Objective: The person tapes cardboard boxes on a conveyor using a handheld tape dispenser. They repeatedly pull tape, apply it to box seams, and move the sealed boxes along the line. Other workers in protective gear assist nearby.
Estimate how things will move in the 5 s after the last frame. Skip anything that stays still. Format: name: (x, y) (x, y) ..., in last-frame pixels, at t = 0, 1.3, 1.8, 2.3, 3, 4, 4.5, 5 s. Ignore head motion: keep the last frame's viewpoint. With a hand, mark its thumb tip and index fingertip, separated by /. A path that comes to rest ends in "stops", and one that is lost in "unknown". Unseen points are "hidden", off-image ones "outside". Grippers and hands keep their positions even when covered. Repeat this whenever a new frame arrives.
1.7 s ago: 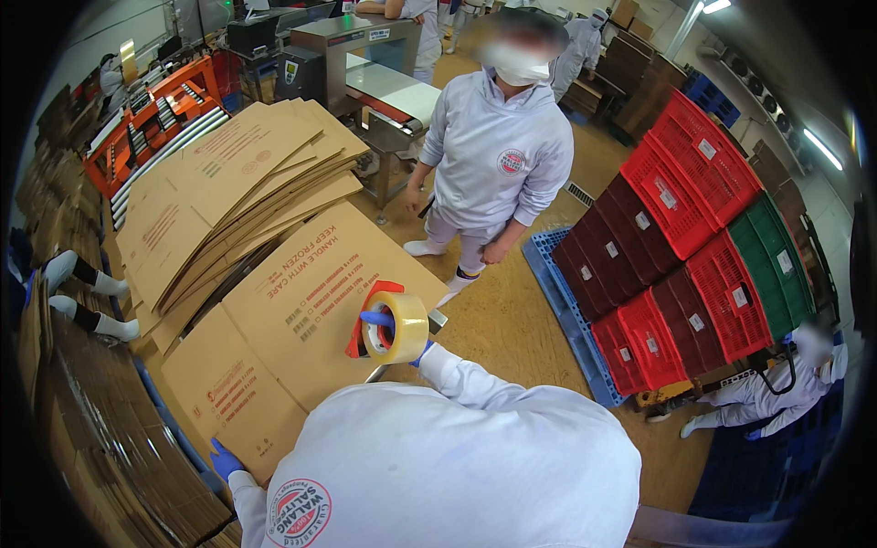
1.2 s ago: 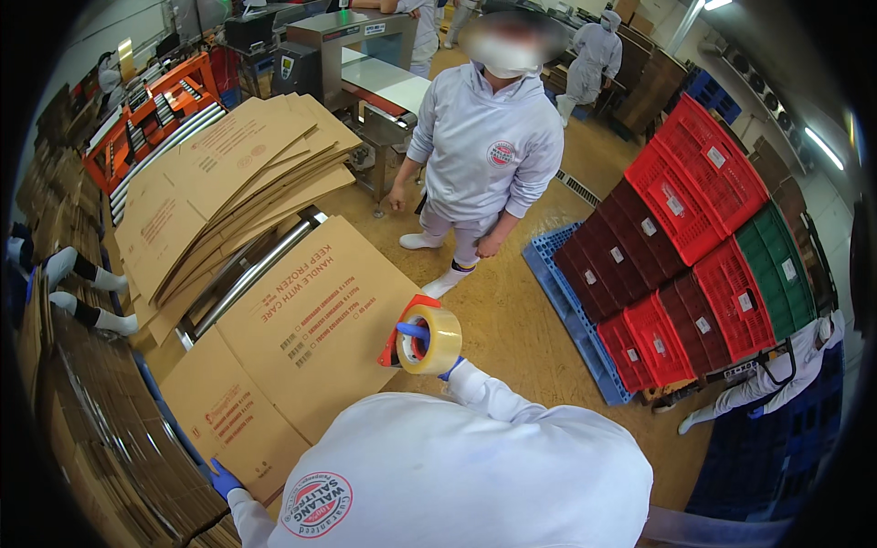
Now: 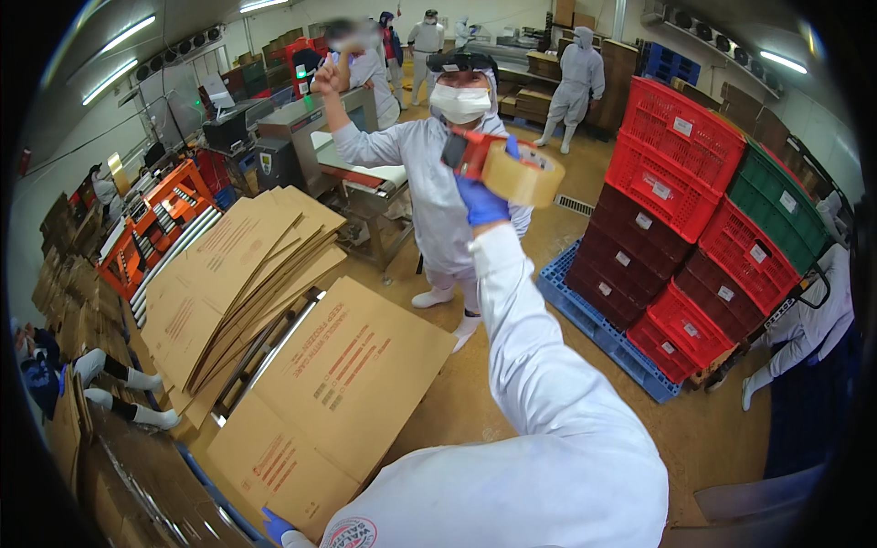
red tape dispenser with clear tape roll: (507, 169) (341, 432) (279, 450) (317, 483) (425, 423) (426, 347) (307, 441) (312, 462)
flattened printed cardboard box: (326, 400) (320, 411) (310, 414) (305, 417) (331, 392) (294, 411) (322, 412) (326, 405)
left hand: (261, 503)/(265, 516) (281, 486)/(286, 485) (288, 489)/(291, 489) (280, 485)/(283, 486) (386, 430)/(349, 404) (282, 502)/(256, 498) (313, 501)/(318, 495) (322, 497)/(332, 498)
right hand: (487, 155)/(496, 139) (330, 441)/(321, 430) (260, 429)/(260, 430) (299, 472)/(300, 465) (406, 433)/(402, 420) (411, 344)/(400, 338) (297, 430)/(286, 418) (292, 446)/(291, 446)

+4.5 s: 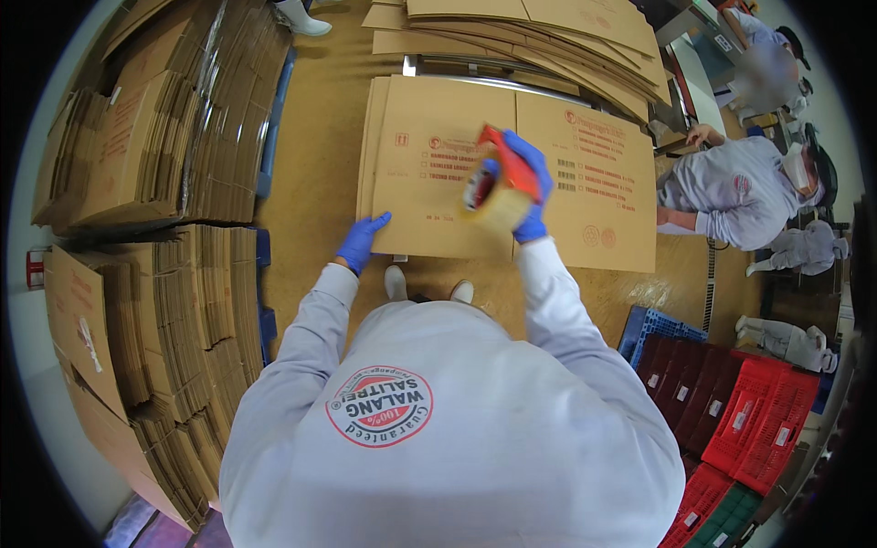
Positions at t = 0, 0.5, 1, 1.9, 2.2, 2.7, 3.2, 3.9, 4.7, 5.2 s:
red tape dispenser with clear tape roll: (499, 182) (443, 190) (437, 196) (632, 294) (592, 281) (437, 153) (421, 233) (428, 177) (446, 254) (618, 334)
flattened printed cardboard box: (515, 173) (514, 171) (514, 175) outside (554, 6) stops
flattened printed cardboard box: hidden hidden hidden (538, 173) (538, 173) (494, 158) (483, 157) (489, 160) (509, 174) (523, 174)
left hand: (389, 216)/(394, 213) (391, 219)/(391, 226) (382, 215)/(381, 218) outside (393, 56)/(378, 32) (392, 260)/(368, 199) (393, 250)/(366, 194) (392, 250)/(369, 194) (388, 261)/(364, 200) (548, 267)/(562, 204)
right hand: (506, 165)/(512, 145) (448, 159)/(442, 157) (424, 179)/(417, 182) (617, 274)/(629, 266) (584, 263)/(590, 251) (432, 133)/(437, 116) (406, 218)/(412, 199) (421, 153)/(418, 149) (428, 266)/(426, 259) (607, 312)/(621, 306)

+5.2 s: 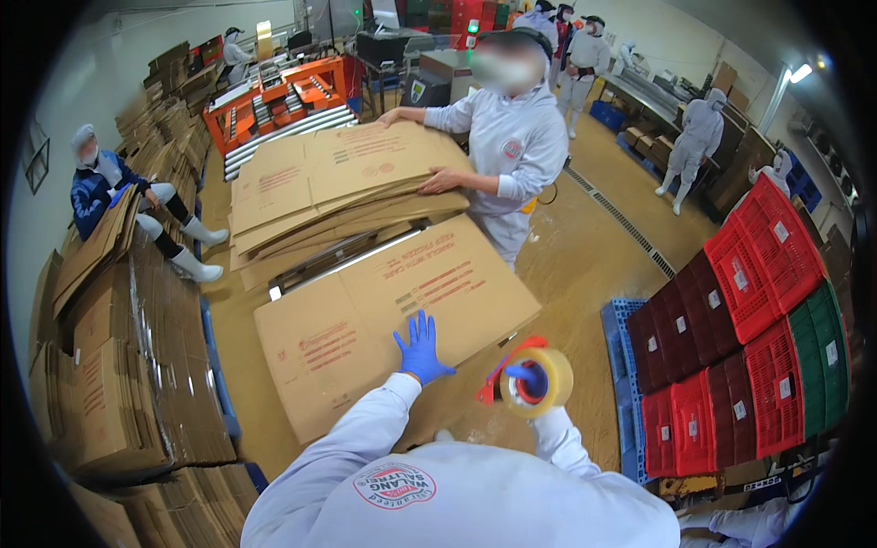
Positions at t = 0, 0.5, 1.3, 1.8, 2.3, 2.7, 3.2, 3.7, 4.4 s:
red tape dispenser with clear tape roll: (530, 379) (592, 375) (489, 349) (308, 351) (346, 406) (328, 385) (453, 378) (506, 375) (390, 366)
flattened printed cardboard box: (386, 318) (410, 309) (389, 328) (389, 318) (393, 321) (390, 326) (343, 336) (298, 204) (387, 165)
flattened printed cardboard box with white label: hidden hidden hidden hidden hidden hidden hidden (393, 322) (355, 325)
left hand: (452, 370)/(427, 319) (435, 373)/(449, 349) (270, 404)/(293, 393) (302, 393)/(308, 390) (300, 392)/(305, 391) (298, 392)/(302, 389) (235, 408)/(240, 412) (170, 280)/(181, 272) (325, 406)/(296, 368)
right hand: (507, 371)/(514, 359) (575, 374)/(555, 372) (459, 361)/(472, 329) (297, 339)/(291, 324) (327, 396)/(326, 382) (313, 386)/(312, 380) (444, 375)/(433, 372) (483, 373)/(490, 372) (374, 355)/(372, 347)

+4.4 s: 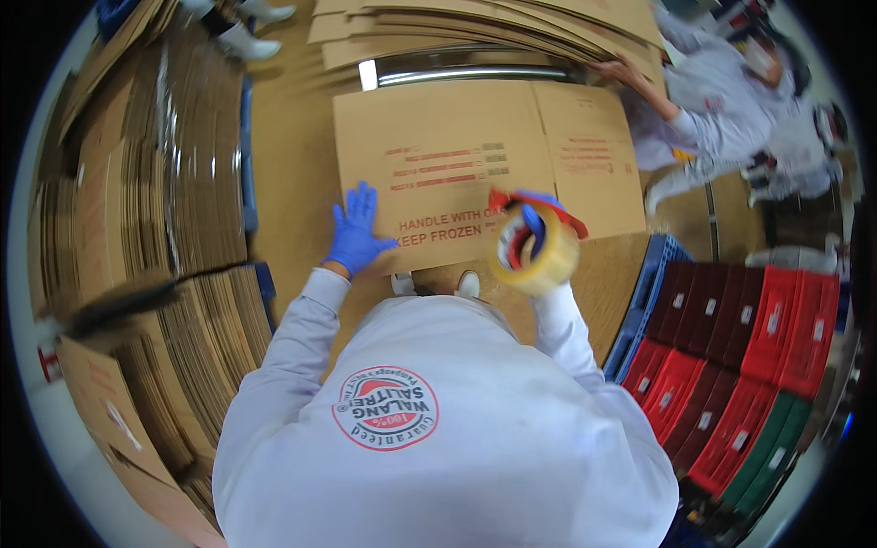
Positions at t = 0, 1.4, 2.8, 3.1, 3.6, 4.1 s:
red tape dispenser with clear tape roll: (534, 244) (615, 154) (707, 239) (741, 296) (651, 302) (635, 284)
flattened printed cardboard box with white label: (493, 167) (569, 157) (605, 164) (775, 181) (544, 164) (486, 169)
left hand: (393, 245)/(371, 189) (568, 249)/(557, 192) (531, 249)/(547, 218) (626, 41)/(652, 29) (469, 24)/outside (306, 228)/(292, 228)
right hand: (520, 222)/(518, 210) (621, 130)/(613, 125) (696, 239)/(687, 226) (743, 290)/(721, 264) (649, 289)/(633, 274) (629, 263)/(634, 254)

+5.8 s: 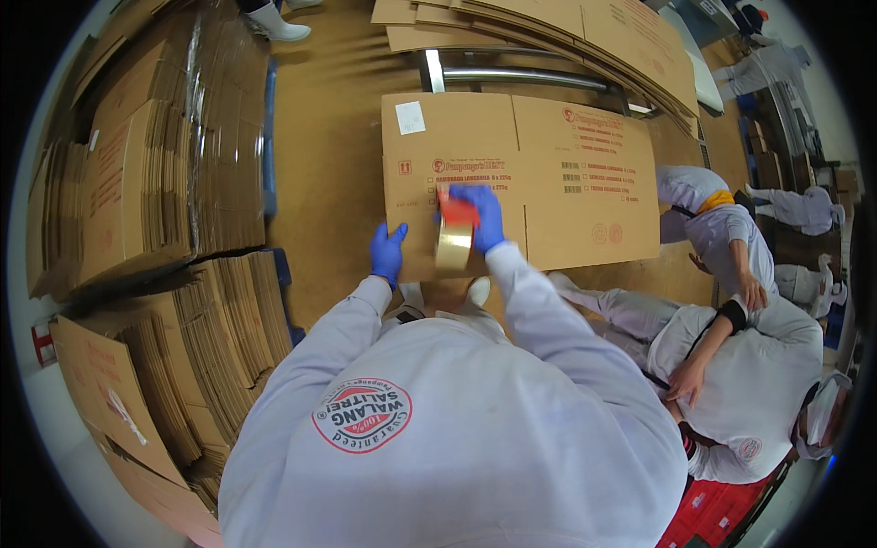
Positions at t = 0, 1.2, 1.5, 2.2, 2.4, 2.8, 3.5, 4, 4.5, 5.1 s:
red tape dispenser with clear tape roll: (455, 230) (633, 325) (634, 362) (652, 352) (650, 360) (634, 349) (640, 348) (642, 352) (642, 349) (598, 390)
flattened printed cardboard box with white label: (521, 182) (609, 26) outside (619, 28) stops
left hand: (403, 225)/(402, 222) outside outside (603, 301)/(608, 291) (582, 300)/(582, 293) (554, 290)/(549, 284) (506, 301)/(497, 293) (505, 286)/(495, 280) (540, 279)/(532, 274) (516, 295)/(511, 294)
right hand: (445, 208)/(450, 191) (628, 306)/(627, 301) (635, 350)/(630, 347) (641, 344)/(653, 337) (642, 346)/(654, 339) (626, 339)/(637, 331) (636, 338)/(635, 328) (647, 340)/(641, 329) (640, 367)/(637, 346) (613, 382)/(609, 368)

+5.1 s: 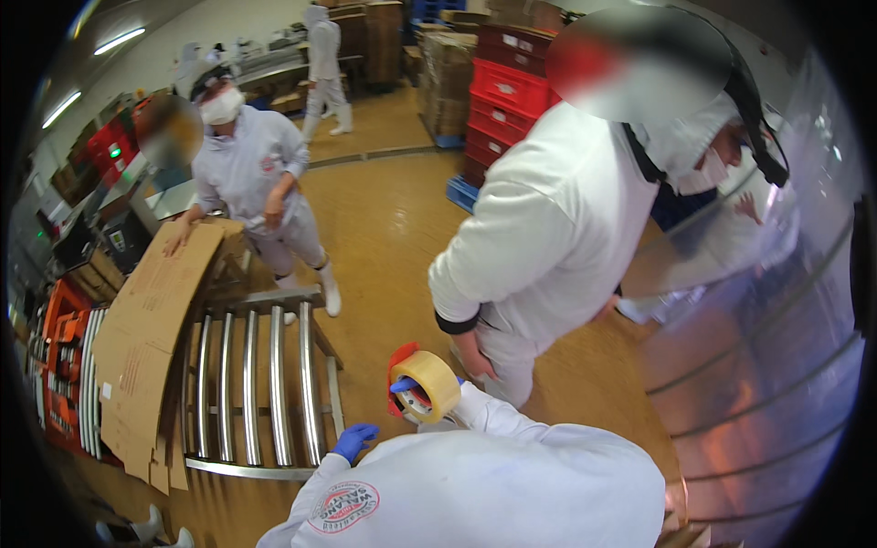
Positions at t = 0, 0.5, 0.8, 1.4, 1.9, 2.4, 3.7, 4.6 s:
red tape dispenser with clear tape roll: (421, 385) (467, 439) (507, 460) (550, 490) outside outside outside outside
left hand: (373, 427)/(377, 427) (399, 459)/(399, 459) (409, 477)/(403, 473) (457, 476)/(452, 469) (377, 542)/(368, 530) outside unknown
right hand: (409, 373)/(399, 375) (449, 432)/(449, 434) (492, 470)/(497, 465) (532, 494)/(532, 490) outside outside outside outside

